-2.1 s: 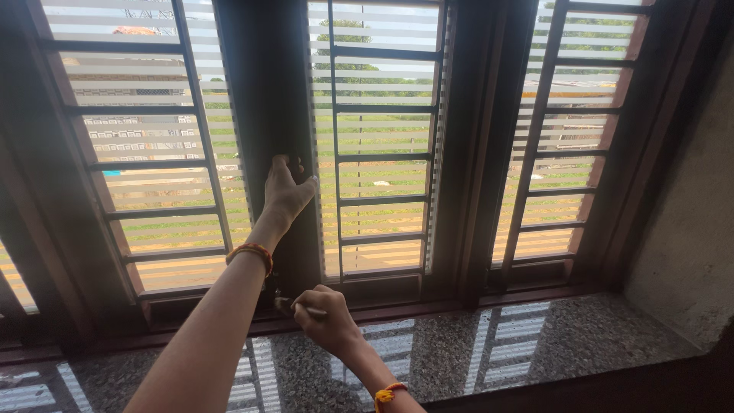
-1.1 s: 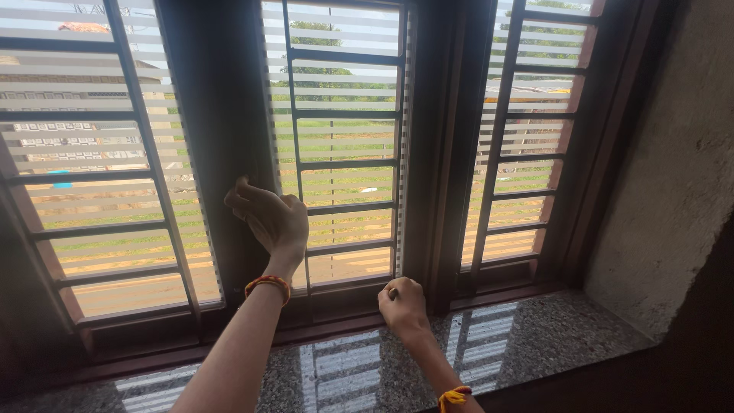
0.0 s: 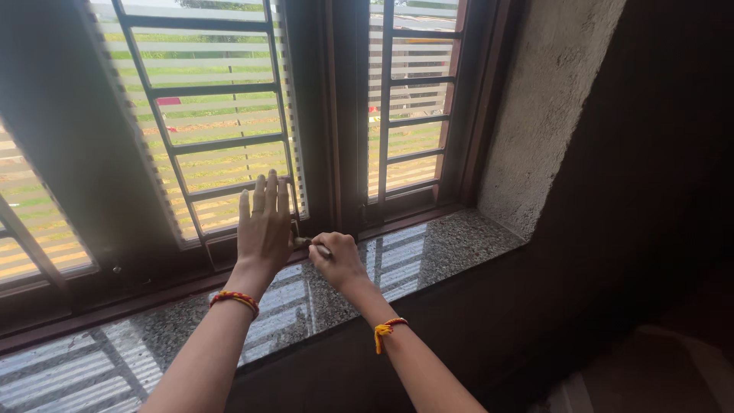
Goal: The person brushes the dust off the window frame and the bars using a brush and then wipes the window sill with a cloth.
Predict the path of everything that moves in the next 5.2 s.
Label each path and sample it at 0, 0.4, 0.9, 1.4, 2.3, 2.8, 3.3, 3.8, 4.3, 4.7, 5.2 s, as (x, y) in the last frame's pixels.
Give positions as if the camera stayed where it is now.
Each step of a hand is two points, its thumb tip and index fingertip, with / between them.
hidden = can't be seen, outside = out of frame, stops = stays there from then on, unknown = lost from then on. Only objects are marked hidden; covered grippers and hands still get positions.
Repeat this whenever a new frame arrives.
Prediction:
small paintbrush with dark handle: (310, 244) (309, 247) (336, 240) (305, 252) (277, 239) (252, 262) (345, 241) (301, 253) (267, 250) (284, 241) (300, 254)
left hand: (285, 226)/(279, 179) (269, 259)/(270, 223) (254, 274)/(258, 245) (259, 263)/(242, 267) (147, 270)/(200, 268) (140, 261)/(190, 273) (202, 255)/(216, 274) (219, 249)/(230, 269) (230, 242)/(239, 261) (204, 245)/(219, 264) (191, 257)/(198, 275)
right hand: (310, 246)/(311, 243) (305, 247)/(306, 245) (323, 237)/(332, 237) (301, 248)/(312, 246) (265, 232)/(274, 259) (236, 264)/(253, 267) (340, 245)/(340, 237) (293, 255)/(298, 255) (263, 266)/(272, 258) (286, 250)/(292, 242) (286, 261)/(284, 248)

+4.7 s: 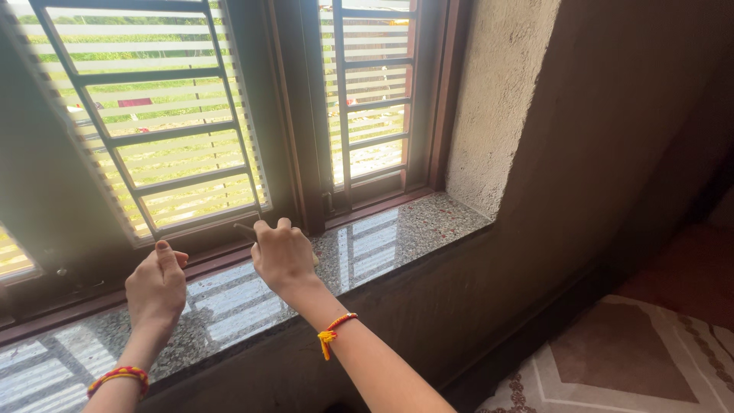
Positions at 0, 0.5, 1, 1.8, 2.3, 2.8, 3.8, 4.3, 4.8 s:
small paintbrush with dark handle: (252, 231) (271, 244) (180, 249) (254, 246) (169, 258) (160, 272) (161, 286) (176, 264) (149, 299)
left hand: (166, 238)/(185, 258) (151, 251)/(163, 271) (144, 255)/(155, 275) (143, 267)/(151, 288) (136, 271)/(146, 289) (132, 272)/(144, 288) (127, 298)/(143, 311) (114, 297)/(142, 301) (65, 298)/(104, 302)
right hand: (255, 240)/(261, 232) (256, 252)/(254, 239) (180, 262)/(187, 253) (237, 253)/(237, 244) (155, 252)/(168, 253) (143, 277)/(157, 271) (146, 266)/(142, 264) (172, 269)/(178, 267) (138, 297)/(147, 299)

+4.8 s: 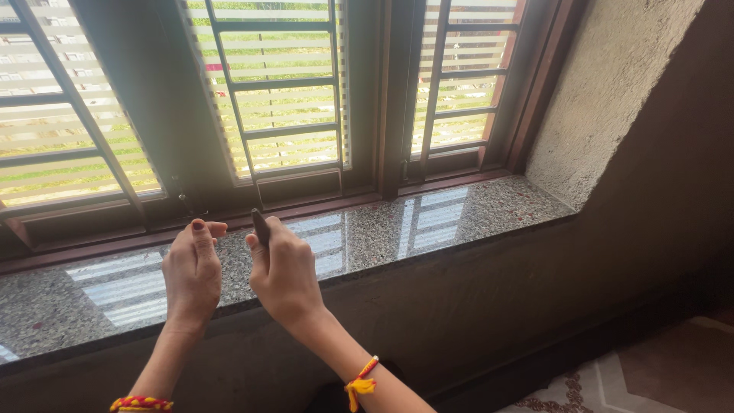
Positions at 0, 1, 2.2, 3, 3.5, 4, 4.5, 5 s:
small paintbrush with dark handle: (262, 232) (218, 227) (182, 260) (163, 237) (149, 220) (172, 225) (178, 221) (213, 214)
left hand: (198, 220)/(220, 230) (184, 224)/(200, 237) (176, 246)/(192, 260) (145, 243)/(145, 224) (154, 193)/(148, 185) (160, 181)/(155, 179) (179, 190)/(171, 192) (232, 193)/(222, 192)
right hand: (254, 228)/(259, 232) (216, 231)/(214, 224) (181, 281)/(171, 264) (189, 255)/(183, 232) (208, 236)/(204, 229) (246, 210)/(242, 204) (262, 204)/(258, 200) (306, 184)/(300, 180)

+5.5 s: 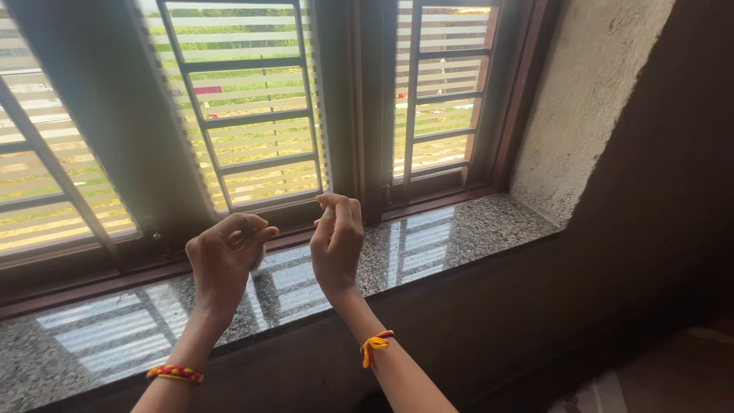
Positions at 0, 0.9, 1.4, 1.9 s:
small paintbrush with dark handle: (248, 244) (321, 224) (364, 215) (410, 216)
left hand: (274, 228)/(265, 226) (337, 205)/(331, 203) (377, 205)/(372, 198) (426, 201)/(423, 194)
right hand: (332, 204)/(320, 199) (382, 205)/(370, 196) (385, 277)/(395, 224) (404, 252)/(424, 200)

